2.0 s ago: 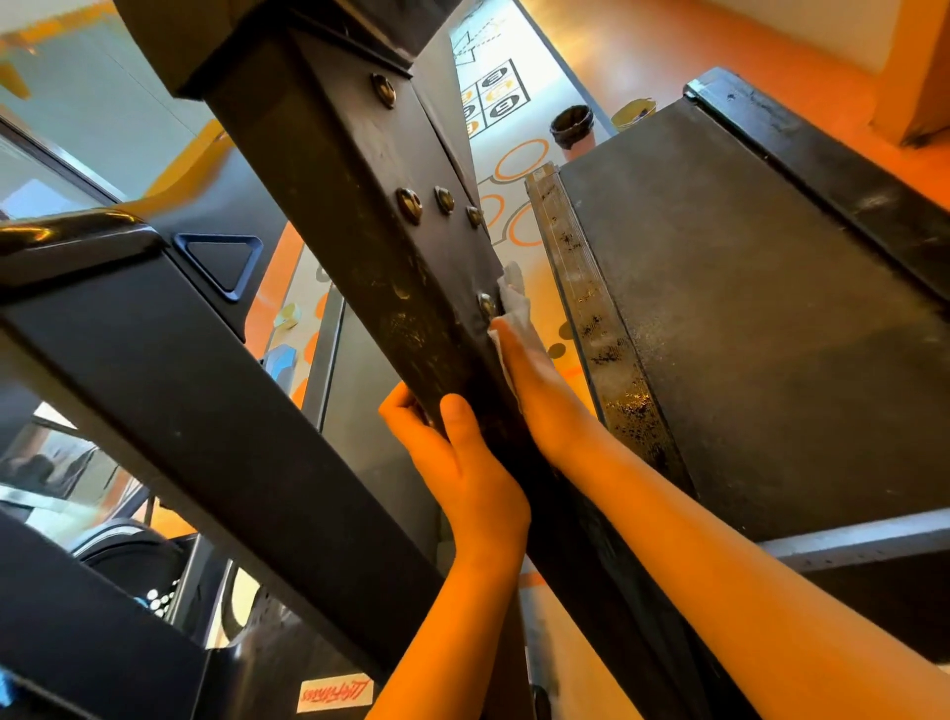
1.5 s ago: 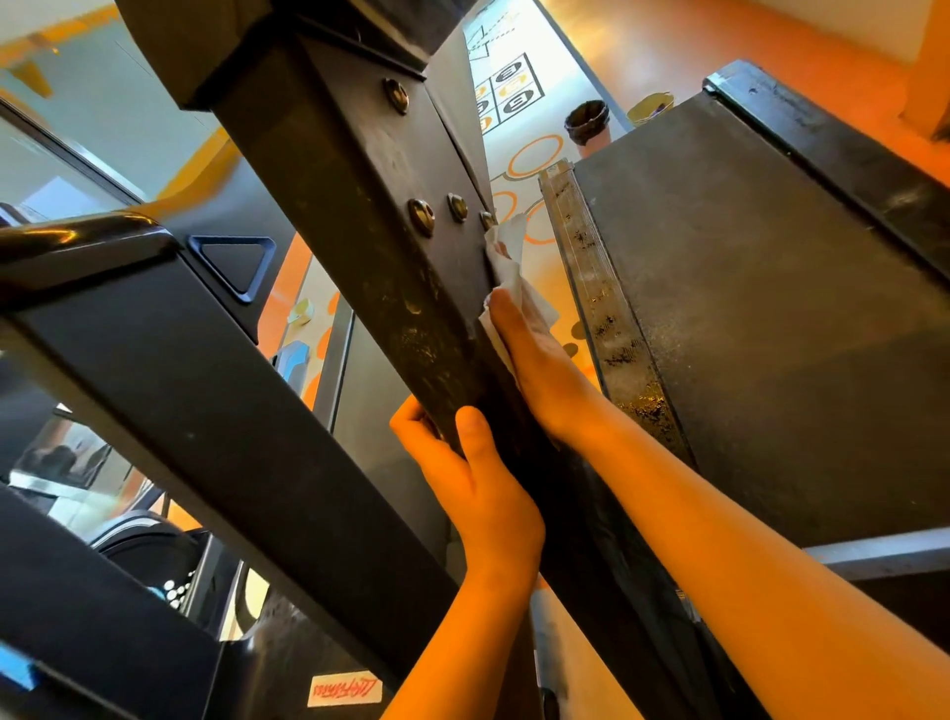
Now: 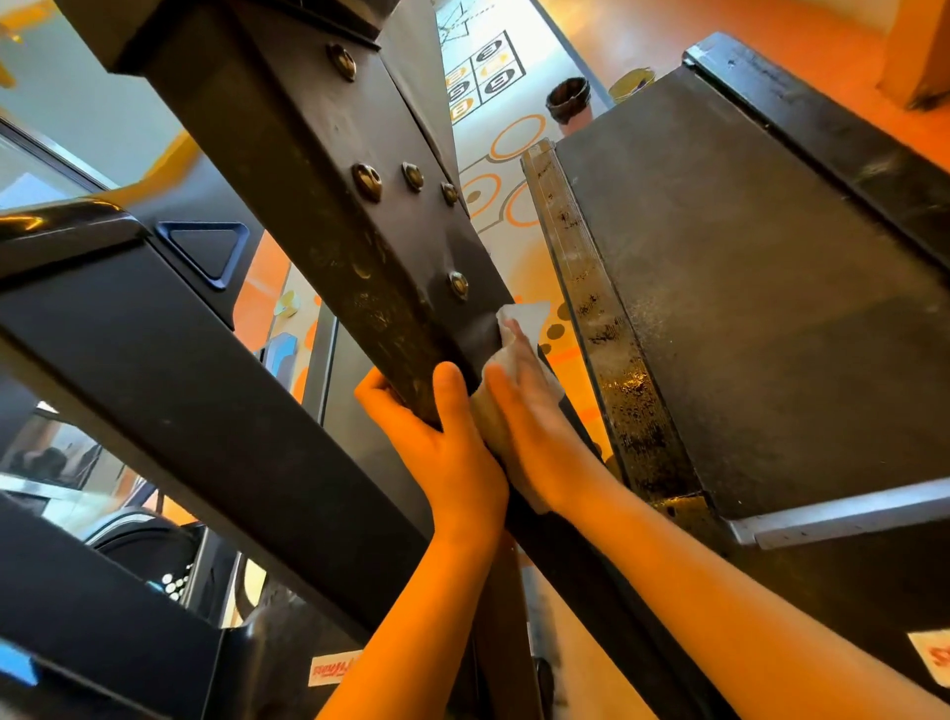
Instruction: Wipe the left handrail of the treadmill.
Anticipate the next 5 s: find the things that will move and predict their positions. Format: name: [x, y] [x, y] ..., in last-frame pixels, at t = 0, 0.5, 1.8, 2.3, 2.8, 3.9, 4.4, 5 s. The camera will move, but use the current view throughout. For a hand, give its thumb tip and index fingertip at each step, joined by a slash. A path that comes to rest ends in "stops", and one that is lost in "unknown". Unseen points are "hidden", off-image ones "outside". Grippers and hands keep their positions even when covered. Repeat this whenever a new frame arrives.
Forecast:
white cleaning wipe: [514, 371] [518, 334] [551, 371] [592, 486] [564, 407] [594, 480] [646, 580] [598, 479]
left hand: [452, 357]/[421, 359] [495, 358]/[417, 345] [542, 444]/[474, 421] [535, 432]/[480, 430] [550, 440]/[489, 414] [557, 445]/[480, 425] [613, 518]/[524, 480] [588, 511]/[502, 481]
right hand: [496, 364]/[499, 305] [505, 302]/[518, 290] [554, 372]/[548, 341] [578, 502]/[577, 444] [564, 395]/[548, 361] [583, 482]/[582, 434] [632, 570]/[628, 523] [597, 467]/[591, 450]

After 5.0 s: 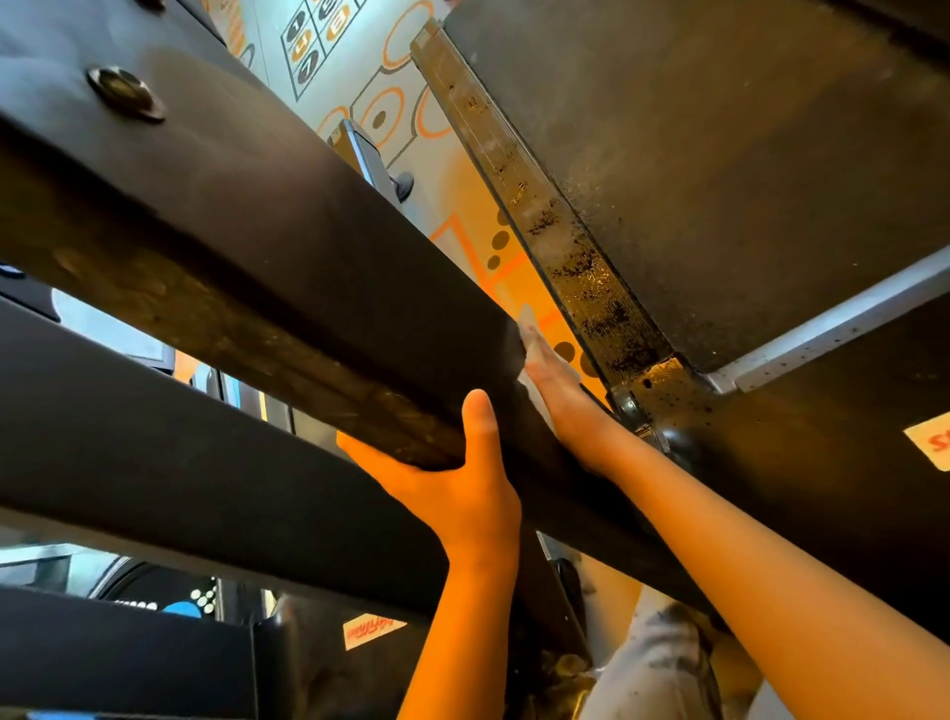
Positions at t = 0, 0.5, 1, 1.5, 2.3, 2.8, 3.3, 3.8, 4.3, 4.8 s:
white cleaning wipe: [530, 364] [469, 306] [557, 370] [529, 362] [608, 472] [623, 477] [659, 499] [591, 406] [615, 428] [632, 445]
left hand: [482, 395]/[357, 390] [493, 390]/[369, 383] [488, 405]/[366, 396] [488, 396]/[362, 388] [505, 403]/[358, 391] [592, 458]/[472, 468] [572, 462]/[446, 463] [588, 463]/[476, 448] [584, 451]/[488, 457] [586, 467]/[474, 468]
right hand: [521, 349]/[519, 335] [456, 300]/[463, 268] [541, 360]/[547, 341] [506, 367]/[504, 327] [594, 472]/[586, 423] [612, 474]/[603, 422] [655, 498]/[638, 450] [586, 398]/[580, 370] [603, 447]/[594, 403] [624, 438]/[625, 415]

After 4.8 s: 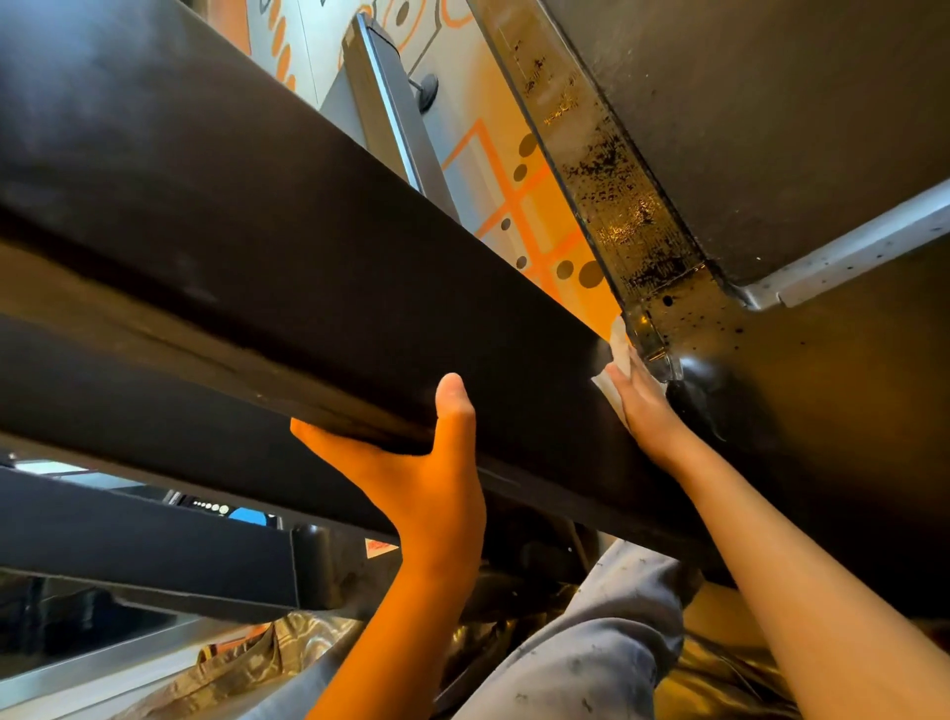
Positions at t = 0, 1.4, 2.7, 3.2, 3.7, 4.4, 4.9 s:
white cleaning wipe: [616, 368] [701, 458] [714, 488] [736, 532] [741, 550] [738, 566] [626, 463]
left hand: [473, 383]/[317, 381] [514, 424]/[358, 378] [533, 431]/[378, 374] [542, 437]/[369, 387] [533, 455]/[385, 368] [535, 448]/[387, 387] [512, 465]/[426, 404]
right hand: [601, 359]/[615, 333] [679, 453]/[690, 435] [706, 485]/[704, 462] [727, 548]/[738, 526] [704, 552]/[750, 534] [710, 559]/[768, 573] [576, 489]/[637, 447]

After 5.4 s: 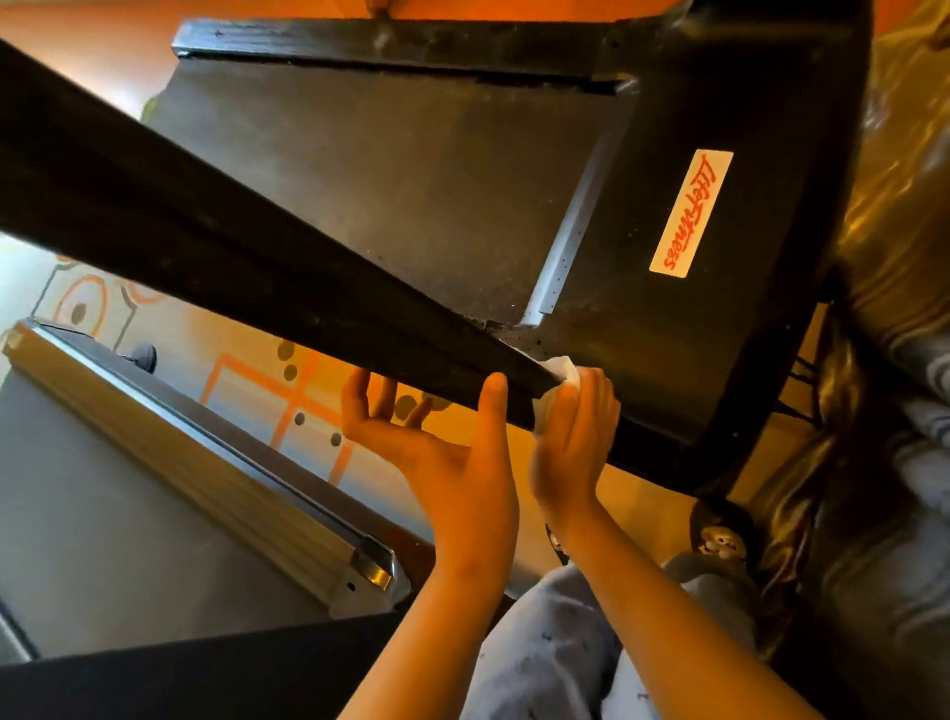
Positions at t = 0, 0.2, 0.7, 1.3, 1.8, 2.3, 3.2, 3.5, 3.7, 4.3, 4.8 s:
white cleaning wipe: [557, 382] [459, 324] [465, 358] [359, 304] [1, 108] outside hidden hidden hidden hidden hidden
left hand: [491, 378]/[369, 364] [410, 388]/[356, 368] [332, 390]/[336, 360] [176, 283]/[237, 317] outside outside unknown
right hand: [574, 381]/[556, 380] [455, 327]/[468, 321] [483, 331]/[469, 322] [360, 268]/[369, 262] outside outside unknown

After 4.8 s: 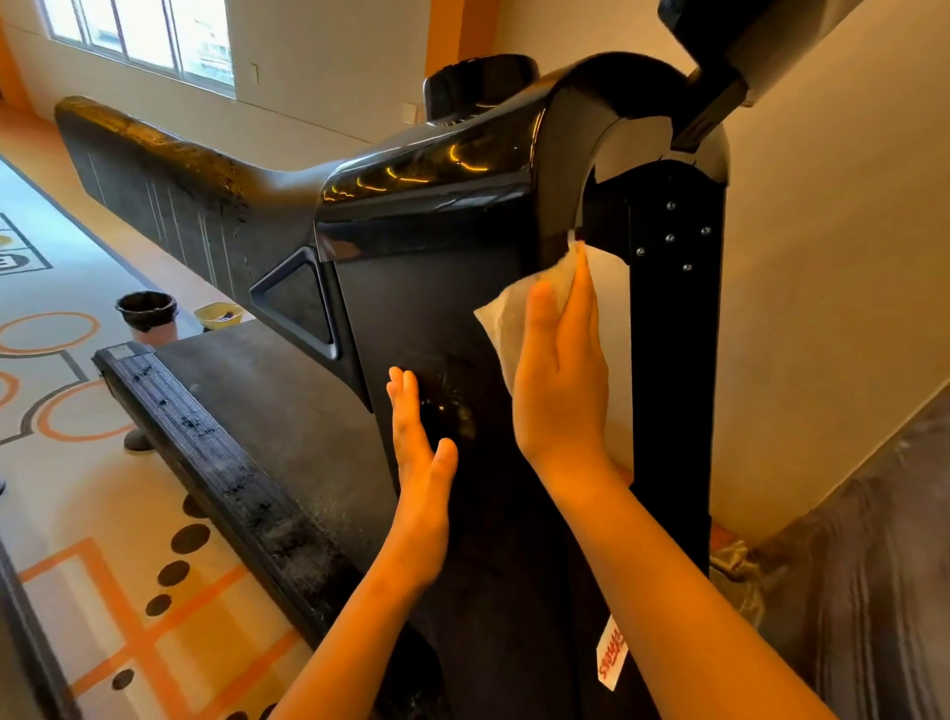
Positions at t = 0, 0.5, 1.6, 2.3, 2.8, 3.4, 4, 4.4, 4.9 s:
white cleaning wipe: [527, 307] [543, 494] [526, 494] [493, 330] [499, 335] [448, 306] [446, 299] [443, 298] [394, 316]
left hand: [454, 428]/[406, 373] [479, 448]/[409, 381] [476, 473]/[486, 474] [396, 284]/[400, 310] [416, 284]/[413, 282] [545, 252]/[382, 250] [477, 254]/[348, 247] [535, 257]/[371, 250] [427, 257]/[334, 250]
right hand: [541, 282]/[578, 238] [543, 500]/[591, 444] [611, 409]/[601, 422] [586, 227]/[574, 247] [573, 228]/[565, 247] [564, 231]/[558, 245] [549, 231]/[533, 242] [556, 246]/[523, 248] [558, 278]/[535, 282]

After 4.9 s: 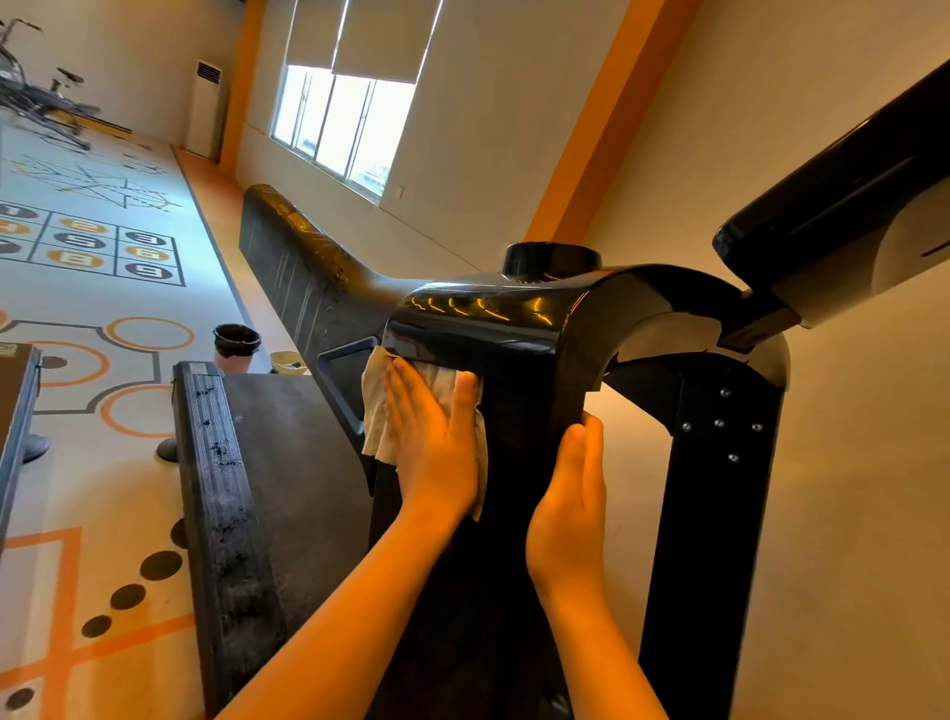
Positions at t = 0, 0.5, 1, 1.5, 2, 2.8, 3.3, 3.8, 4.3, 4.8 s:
white cleaning wipe: [420, 416] [441, 415] [416, 406] [433, 422] [448, 473] [397, 464] [438, 522] [381, 481] [436, 489] [379, 526]
left hand: [462, 377]/[393, 347] [490, 386]/[414, 348] [451, 371]/[391, 362] [480, 408]/[419, 362] [513, 462]/[444, 411] [432, 439]/[385, 415] [490, 526]/[425, 464] [420, 457]/[372, 438] [489, 516]/[442, 445] [413, 521]/[367, 488]
right hand: [569, 429]/[546, 427] [564, 432]/[548, 418] [570, 432]/[562, 401] [561, 471]/[577, 442] [547, 481]/[548, 451] [555, 498]/[557, 464] [547, 512]/[565, 484] [558, 522]/[570, 476] stops

